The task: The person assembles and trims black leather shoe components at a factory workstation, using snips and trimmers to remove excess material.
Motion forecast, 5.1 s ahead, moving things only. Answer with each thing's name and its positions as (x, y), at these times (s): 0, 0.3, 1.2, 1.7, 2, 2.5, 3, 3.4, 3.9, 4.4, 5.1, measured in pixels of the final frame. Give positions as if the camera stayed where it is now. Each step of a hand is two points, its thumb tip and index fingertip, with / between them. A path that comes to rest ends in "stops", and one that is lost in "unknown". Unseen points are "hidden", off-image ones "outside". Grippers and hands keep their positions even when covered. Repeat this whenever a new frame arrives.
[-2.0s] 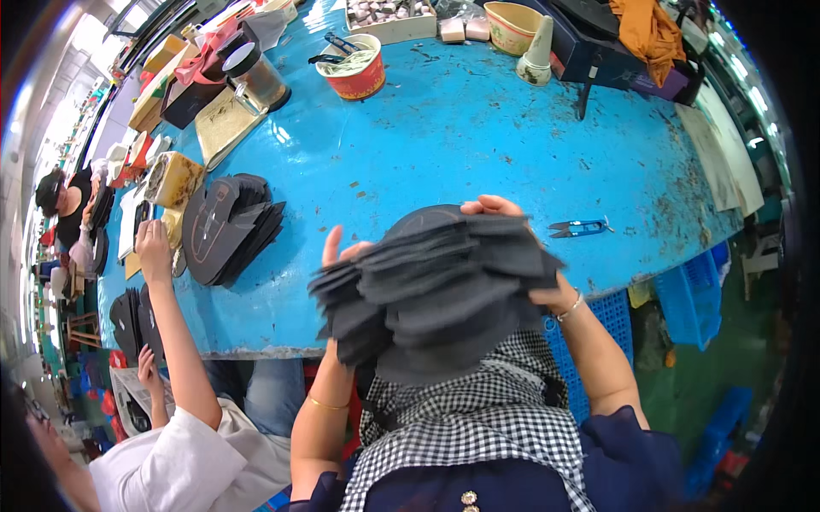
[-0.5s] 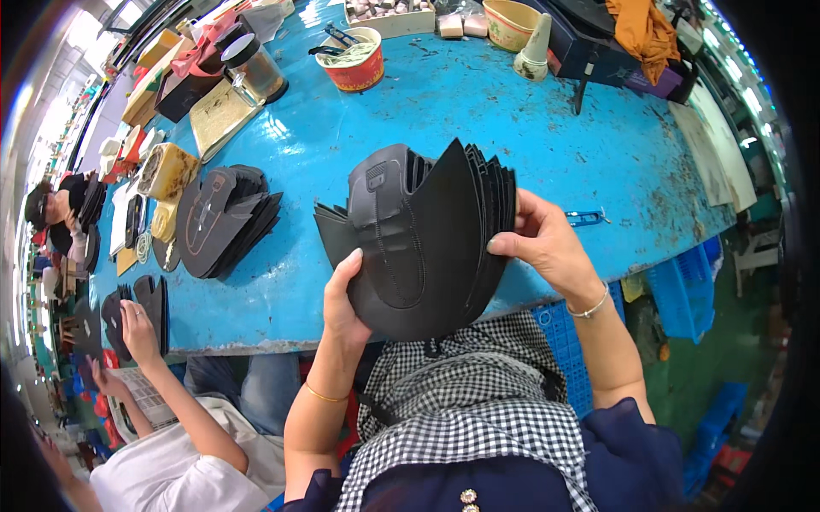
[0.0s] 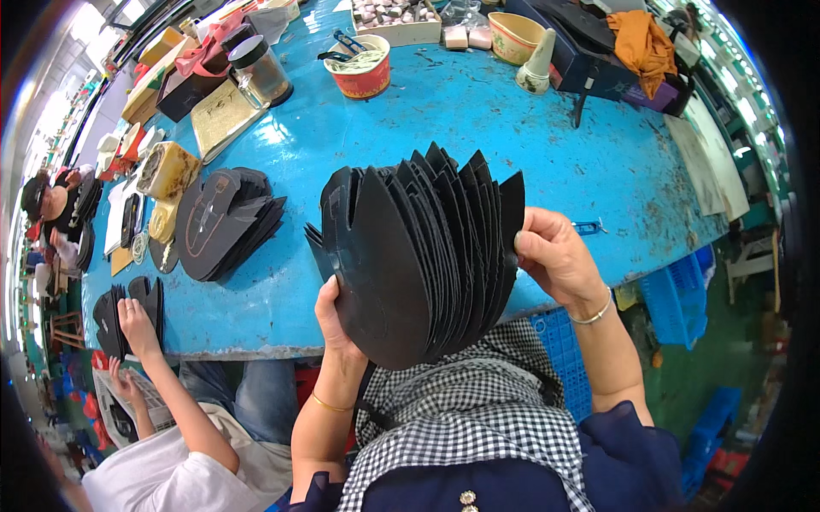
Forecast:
stack of black leather shoe uppers: (420, 256) (422, 258) (403, 259) (399, 264) (400, 260) (399, 266) (399, 266) (399, 266) (399, 266) (385, 264) (398, 260)
black shoe upper with orange stitching: hidden hidden hidden hidden (418, 239) (457, 186) (461, 181) (434, 214) (201, 282) (397, 265) (405, 257)
few plain black shoe uppers: hidden hidden hidden hidden hidden hidden hidden (475, 333) (392, 239) hidden hidden
left hand: (329, 278)/(363, 254) (340, 280)/(370, 259) (353, 279)/(378, 260) (313, 274)/(366, 250) (329, 271)/(372, 249) (345, 288)/(334, 253) (425, 288)/(430, 246) (379, 293)/(394, 275) (163, 323)/(175, 292) (326, 270)/(309, 250) (359, 268)/(358, 248)
right hand: (505, 237)/(518, 248) (503, 242)/(506, 257) (487, 291)/(495, 223) (476, 298)/(470, 286) (442, 326)/(431, 287) (510, 196)/(492, 193) (577, 208)/(544, 179) (562, 234)/(533, 215) (442, 287)/(420, 270) (426, 345)/(409, 317) (453, 264)/(446, 240)

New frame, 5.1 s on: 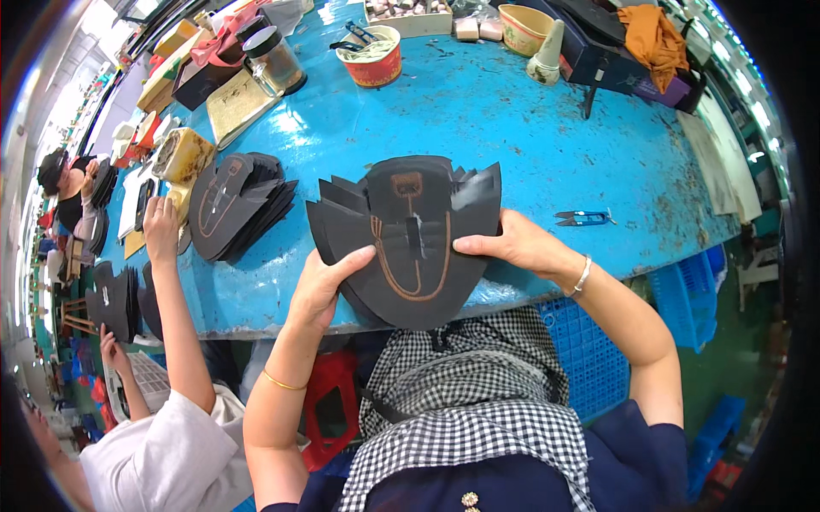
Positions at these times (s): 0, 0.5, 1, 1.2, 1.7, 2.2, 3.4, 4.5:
stack of black leather shoe uppers: (405, 243) (434, 232) (429, 241) (443, 228) (442, 213) (430, 240) (437, 232) (437, 232)
black shoe upper with orange stitching: (413, 241) hidden hidden hidden hidden (431, 236) (439, 230) (439, 230)
pale rubber band: hidden hidden hidden hidden hidden hidden (353, 18) (385, 250)
left hand: (366, 249)/(366, 231) (393, 307)/(311, 197) (389, 293)/(343, 221) (402, 299)/(330, 223) (407, 258)/(333, 195) (404, 261)/(324, 205) (353, 15)/(355, 19) (360, 140)/(366, 111)
right hand: (458, 247)/(454, 226) (487, 280)/(489, 197) (479, 268)/(490, 177) (501, 286)/(490, 229) (480, 254)/(494, 177) (477, 235)/(480, 197) (525, 215)/(522, 213) (428, 338)/(430, 333)

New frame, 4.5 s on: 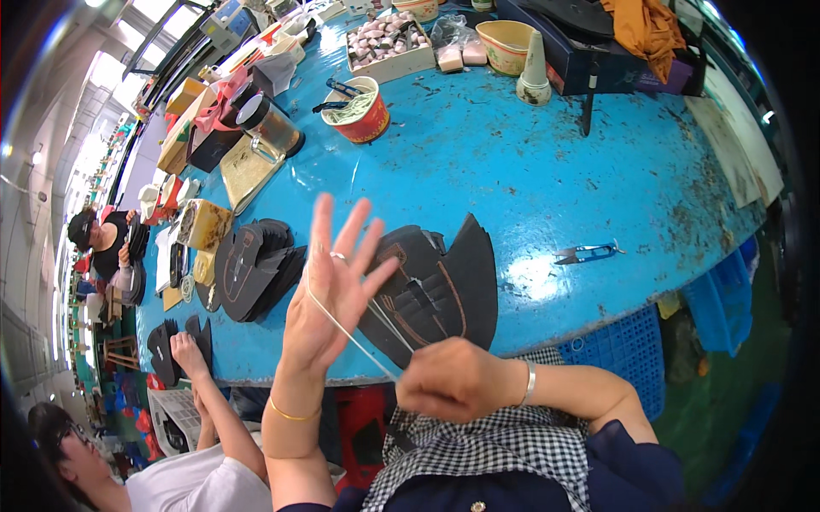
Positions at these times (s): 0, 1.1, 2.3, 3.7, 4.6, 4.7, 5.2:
stack of black leather shoe uppers: (433, 292) (445, 405) (393, 474) hidden hidden hidden hidden
black shoe upper with orange stitching: (433, 292) hidden (387, 479) hidden hidden hidden hidden
pale rubber band: (356, 339) (461, 365) (397, 482) hidden hidden hidden hidden
left hand: (318, 245)/(334, 197) (422, 458)/(410, 400) (405, 495)/(402, 475) (359, 440)/(353, 433) (226, 275)/(199, 261) (226, 275)/(197, 260) (221, 275)/(181, 258)
right hand: (404, 408)/(406, 403) (524, 315)/(494, 337) (387, 477)/(373, 447) (361, 443)/(360, 440) (311, 420)/(303, 417) stops

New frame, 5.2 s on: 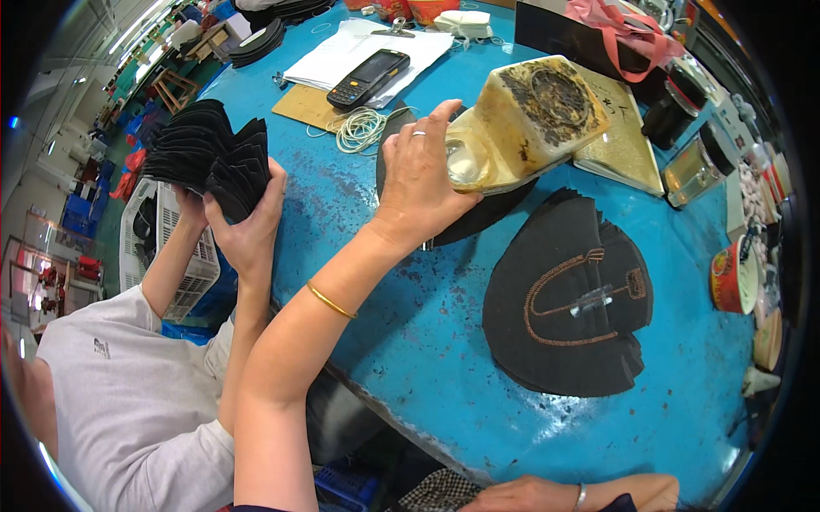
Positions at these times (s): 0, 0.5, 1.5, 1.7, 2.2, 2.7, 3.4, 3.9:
second stack of black leather shoe uppers: (568, 294) (568, 294) (563, 272) (558, 275) (612, 355) (660, 493) (654, 511) (654, 511)
black shoe upper with orange stitching: (573, 298) (573, 298) (569, 265) (564, 270) (621, 362) (668, 497) outside outside
left hand: (474, 191)/(457, 101) (474, 199)/(447, 104) (529, 299)/(496, 250) (531, 307)/(482, 247) (563, 361)/(518, 295) (512, 509)/(523, 498) outside/(544, 509) outside
right hand: outside outside/(463, 511) (630, 230)/(616, 231) (601, 253)/(597, 262) (657, 359)/(642, 337) (675, 499)/(669, 488) outside outside

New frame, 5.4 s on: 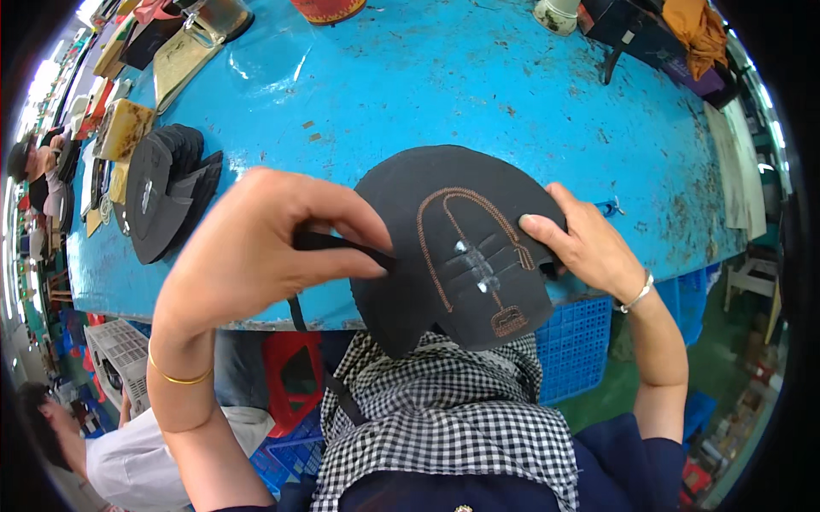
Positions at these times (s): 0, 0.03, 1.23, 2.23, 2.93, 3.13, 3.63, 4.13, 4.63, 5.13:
black fabric tape strip: (340, 246) (347, 249) (475, 247) (444, 211) (376, 198) (436, 248) (436, 243) (420, 226) (391, 195) (283, 234)
blue thread snips: (606, 207) (606, 207) (510, 281) (506, 225) (670, 133) (662, 180) (488, 274) (464, 248) (476, 238) (482, 241)
black shoe upper with orange stitching: (464, 250) (473, 254) (473, 254) (473, 254) (599, 145) (608, 205) (624, 189) stops
plain black shoe upper: hidden hidden hidden hidden (463, 253) (463, 253) (463, 253) (463, 253) (463, 253) (451, 236)
left hand: (359, 265)/(362, 240) (373, 272)/(378, 249) (475, 257)/(462, 236) (445, 223)/(447, 206) (436, 223)/(425, 214) (450, 272)/(446, 260) (435, 245)/(424, 228) (420, 241)/(414, 226) (409, 208)/(404, 200) (257, 70)/(282, 32)
right hand: (528, 220)/(551, 214) (538, 215)/(551, 209) (532, 281)/(536, 269) (504, 242)/(520, 218) (654, 154)/(635, 140) (663, 189)/(654, 181) (527, 268)/(524, 260) (490, 246)/(494, 230) (476, 258)/(492, 228) (476, 239)/(489, 228)

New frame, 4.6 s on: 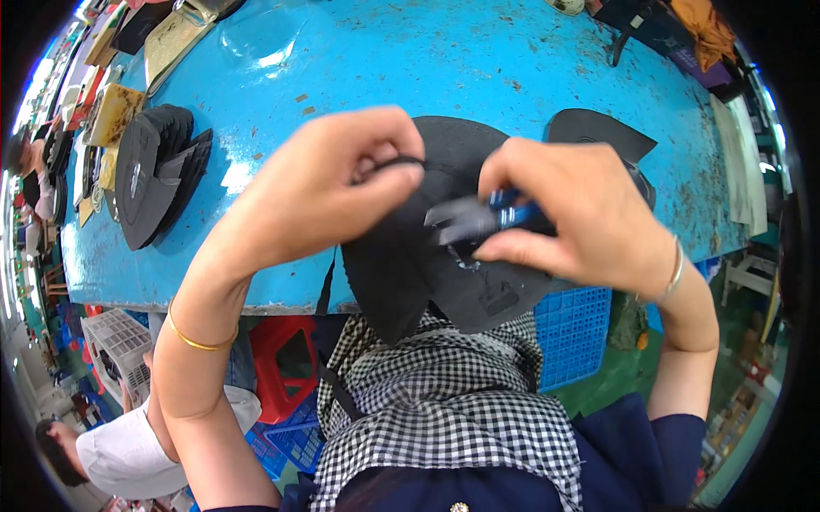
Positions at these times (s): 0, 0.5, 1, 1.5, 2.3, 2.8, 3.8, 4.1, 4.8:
black fabric tape strip: (391, 166) (266, 205) (546, 239) hidden hidden hidden (448, 242) (459, 248) (435, 215)
blue thread snips: (484, 215) (487, 218) (692, 164) (570, 98) (666, 129) (677, 144) (602, 176) (561, 243) (495, 250)
plain black shoe upper: (452, 238) (456, 212) (604, 225) (599, 276) (628, 205) (615, 203) (616, 168) stops
left hand: (411, 181)/(405, 172) (240, 19)/outside (571, 269)/(574, 261) (573, 273)/(571, 269) (579, 298)/(596, 287) (567, 296)/(581, 281) (458, 265)/(459, 251) (462, 267)/(456, 250) (426, 221)/(424, 206)
right hand: (483, 236)/(501, 205) (484, 216)/(498, 205) (680, 172)/(664, 178) (594, 113)/(586, 98) (653, 144)/(665, 134) (667, 147)/(671, 136) (590, 186)/(592, 181) (558, 246)/(562, 230) (518, 243)/(517, 234)

